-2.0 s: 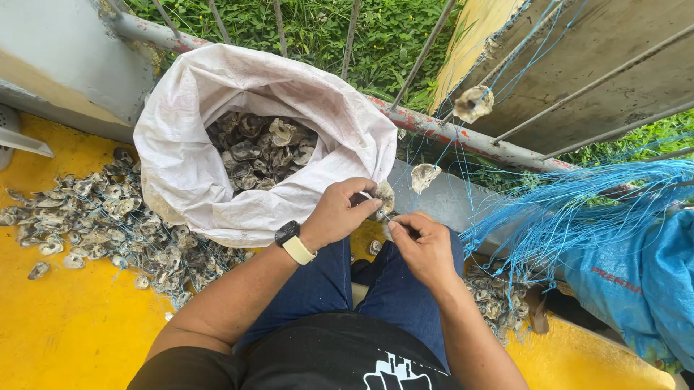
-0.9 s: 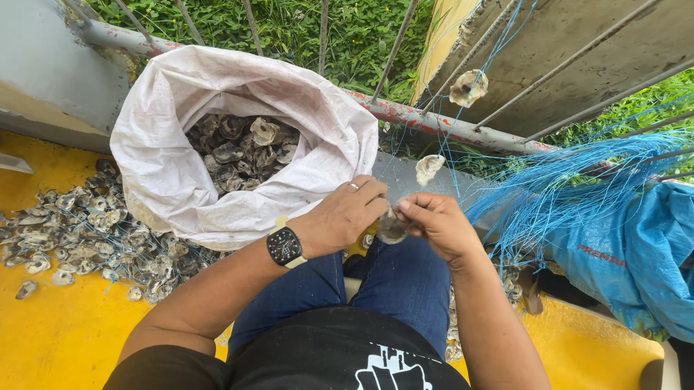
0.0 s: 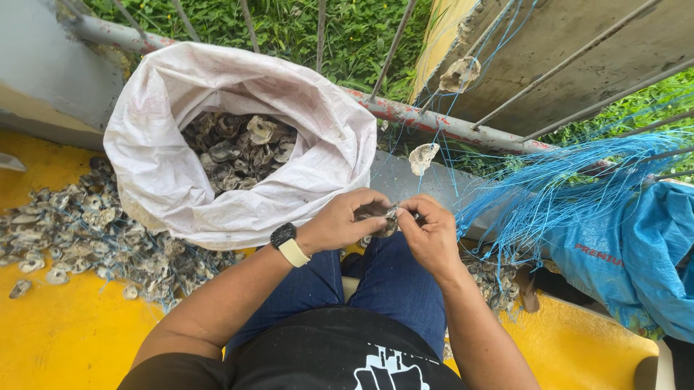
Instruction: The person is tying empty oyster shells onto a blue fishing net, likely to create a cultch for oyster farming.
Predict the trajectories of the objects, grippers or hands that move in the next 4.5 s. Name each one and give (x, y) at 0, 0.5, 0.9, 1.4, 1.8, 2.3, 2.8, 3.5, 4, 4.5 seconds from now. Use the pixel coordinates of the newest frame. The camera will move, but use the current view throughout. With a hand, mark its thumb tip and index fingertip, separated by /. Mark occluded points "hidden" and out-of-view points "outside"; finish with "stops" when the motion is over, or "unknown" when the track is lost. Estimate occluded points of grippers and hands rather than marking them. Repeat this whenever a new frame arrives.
grey oval oyster shell: (387, 224) (385, 226) (389, 229) (379, 223) (381, 223) (391, 242) (378, 233) stops
small grey oyster shell: hidden hidden hidden hidden hidden hidden hidden (385, 208) (380, 192) (374, 196)
white oyster shell: (423, 158) (416, 167) (414, 167) (426, 169) (400, 172) (415, 181) (418, 167) (422, 172) (401, 143) (398, 151)
large tan oyster shell: (460, 75) (448, 91) (447, 83) (465, 97) (441, 96) (462, 106) (461, 79) (461, 94) (452, 71) (449, 78)
blue nylon string: (438, 130) (431, 139) (430, 139) (442, 143) (419, 145) (436, 152) (434, 139) (439, 142) (419, 115) (417, 124)
left hand: (384, 226)/(387, 206) (383, 214)/(385, 207) (379, 230)/(386, 220) (378, 222)/(378, 215) (382, 222)/(381, 216) (375, 217)/(378, 204) (375, 222)/(382, 214) (376, 225)/(379, 218) (374, 219)/(371, 215) (375, 226)/(374, 224)
right hand: (399, 212)/(398, 212) (393, 213)/(392, 213) (390, 225)/(396, 230) (391, 222)/(392, 218) (393, 216)/(388, 215) (389, 230)/(391, 228) (388, 220)/(386, 212) (386, 224)/(385, 223) (387, 220)/(406, 209) (383, 230)/(383, 225)

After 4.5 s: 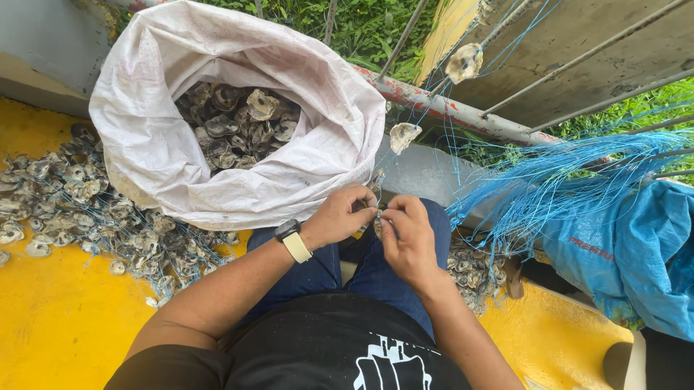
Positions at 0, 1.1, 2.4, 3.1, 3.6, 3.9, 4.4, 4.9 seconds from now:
grey oval oyster shell: (378, 225) (364, 246) (362, 238) (362, 233) (368, 251) (354, 240) (373, 264) (368, 251)
small grey oyster shell: (375, 182) (386, 202) (369, 191) (368, 189) (361, 190) (357, 195) hidden hidden
white oyster shell: (403, 136) (414, 162) (396, 143) (393, 142) (386, 142) (389, 150) (382, 168) (405, 164)
large tan oyster shell: (464, 63) (463, 78) (438, 63) (448, 63) (442, 56) (443, 64) (435, 73) (455, 69)
blue nylon string: (426, 109) (436, 130) (416, 112) (416, 112) (409, 110) (412, 119) (408, 128) (427, 129)
left hand: (375, 213)/(373, 211) (368, 236)/(376, 226) (370, 214)/(369, 214) (370, 212)/(372, 211) (359, 218)/(361, 210) (350, 218)/(353, 210) (354, 240)/(364, 236) (360, 224)/(365, 210)
right hand: (383, 218)/(384, 213) (380, 227)/(385, 221) (371, 229)/(372, 219) (374, 230)/(376, 223) (364, 233)/(366, 224) (364, 222)/(365, 216) (372, 231)/(368, 214) (370, 229)/(370, 219)

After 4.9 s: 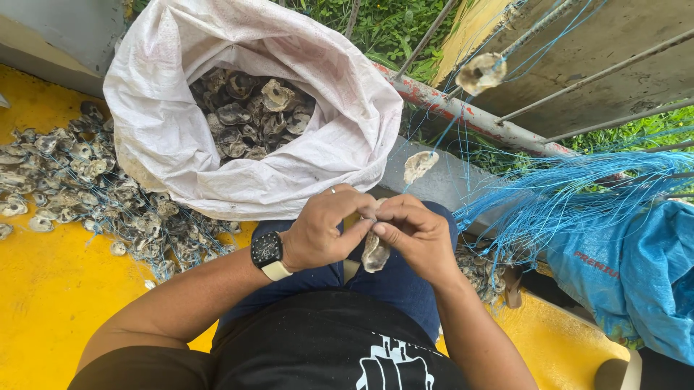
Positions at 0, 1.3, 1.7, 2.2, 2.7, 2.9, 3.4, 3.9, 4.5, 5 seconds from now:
grey oval oyster shell: (375, 251) (393, 228) (405, 254) (367, 261) (372, 266) (373, 283) (372, 245) (368, 251) (370, 252) (365, 262)
small grey oyster shell: hidden hidden hidden (391, 200) (380, 216) (389, 238) (395, 212) (381, 207) (391, 211) (388, 227)
white oyster shell: (420, 166) (426, 163) (435, 185) (418, 183) (428, 191) (425, 200) (435, 165) (423, 174) (424, 158) (415, 178)
large tan oyster shell: (480, 73) (492, 76) (497, 96) (479, 101) (494, 108) (487, 112) (510, 71) (490, 78) (482, 71) (474, 103)
blue nylon string: (446, 132) (452, 131) (471, 144) (447, 148) (455, 150) (449, 158) (464, 120) (442, 126) (442, 118) (429, 147)
left hand: (370, 224)/(376, 210) (371, 219)/(369, 215) (385, 220)/(381, 217) (380, 251)/(380, 254) (380, 255)/(385, 254) (380, 270)/(385, 269) (383, 236)/(379, 234) (380, 237)/(374, 241) (381, 241)/(380, 242) (379, 248)/(374, 249)
right hand: (379, 229)/(379, 219) (388, 229)/(389, 214) (405, 246)/(406, 245) (426, 211)/(432, 202) (399, 226)/(391, 211) (403, 224)/(387, 215) (414, 188)/(393, 196) (410, 184)/(428, 157) (450, 146)/(424, 148) (518, 81)/(478, 75)

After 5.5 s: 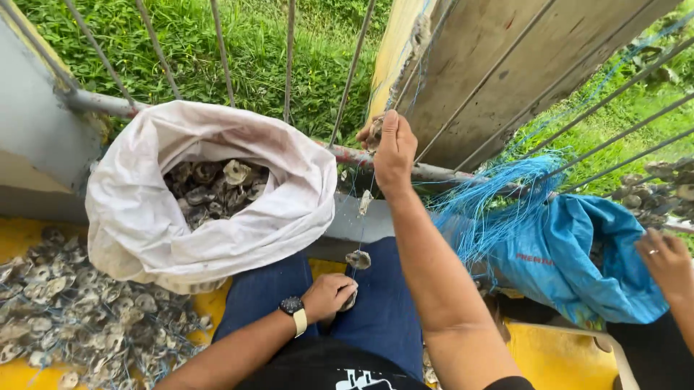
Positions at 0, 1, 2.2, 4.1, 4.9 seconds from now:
grey oval oyster shell: (347, 299) (336, 268) hidden hidden hidden
white oyster shell: (365, 202) hidden (356, 134) stops
round grey-white oyster shell: (420, 32) (412, 8) (431, 32) hidden hidden
blue nylon string: (362, 227) hidden (406, 91) hidden hidden
blue nylon string: hidden hidden hidden (515, 319) (347, 264)
left hand: (354, 291)/(352, 292) (341, 274)/(340, 261) (440, 9)/(445, 15) (211, 214)/(215, 212) (234, 191)/(234, 181)
right hand: (393, 114)/(373, 123) (361, 250)/(367, 246) (365, 248)/(369, 245) (500, 326)/(493, 309) (373, 286)/(370, 278)

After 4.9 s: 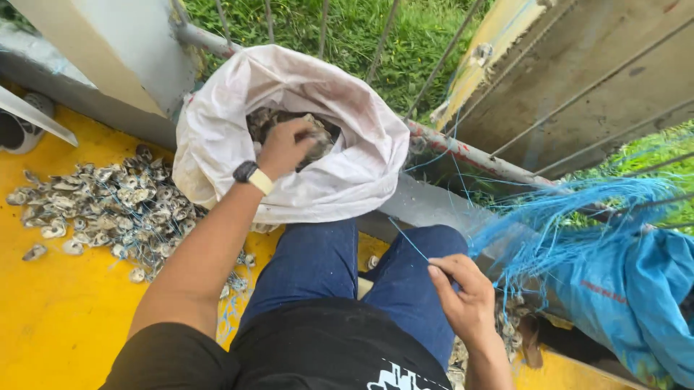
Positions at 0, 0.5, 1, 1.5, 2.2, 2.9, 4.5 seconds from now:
rough speckled oyster shell: (311, 135) (384, 229) (386, 234) (393, 242) (423, 244) (441, 213) outside
blue nylon string: (412, 244) (425, 258) (424, 261) (424, 261) (416, 239) (468, 279) (516, 104)
left hand: (311, 145)/(312, 134) (388, 225)/(399, 220) (391, 230)/(404, 224) (399, 238)/(408, 235) (422, 250)/(434, 220) (433, 215)/(455, 203) outside
right hand: (434, 273)/(433, 264) (440, 281)/(438, 274) (438, 282)/(435, 274) (435, 279)/(432, 272) (440, 247)/(434, 227) (541, 299)/(534, 295) (489, 297)/(492, 293)

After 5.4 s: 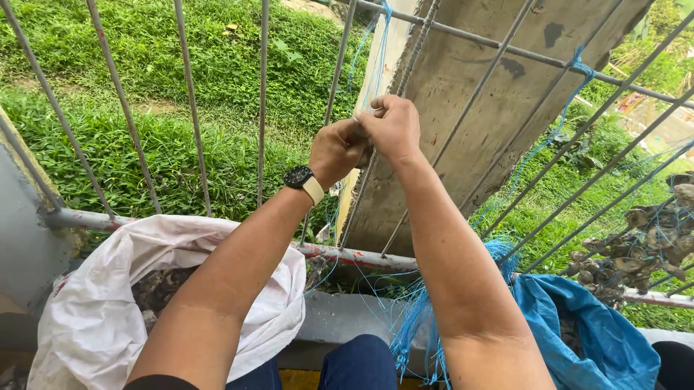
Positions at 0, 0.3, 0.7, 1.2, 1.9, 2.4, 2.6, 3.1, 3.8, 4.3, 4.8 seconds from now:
blue nylon string: (367, 117) (368, 155) (396, 132) (404, 157) (378, 147) (371, 144) (368, 147) (381, 181) (328, 308) (330, 303) (323, 309)
left hand: (365, 137)/(365, 138) (360, 137)/(360, 130) (362, 140)/(361, 133) (366, 138)/(363, 133) (367, 151)/(363, 135) (366, 151)/(360, 140) (365, 152)/(361, 140) (353, 139)/(354, 125) (358, 138)/(358, 122) (362, 147)/(368, 137) (361, 130)/(360, 131)
right hand: (367, 114)/(375, 103) (371, 163)/(373, 161) (376, 244)/(376, 237) (367, 125)/(367, 122) (355, 163)/(353, 153) (362, 162)/(354, 152) (363, 160)/(354, 154) (394, 180)/(389, 177) (335, 340)/(330, 340) (339, 325)/(338, 329) (333, 328)/(333, 332)

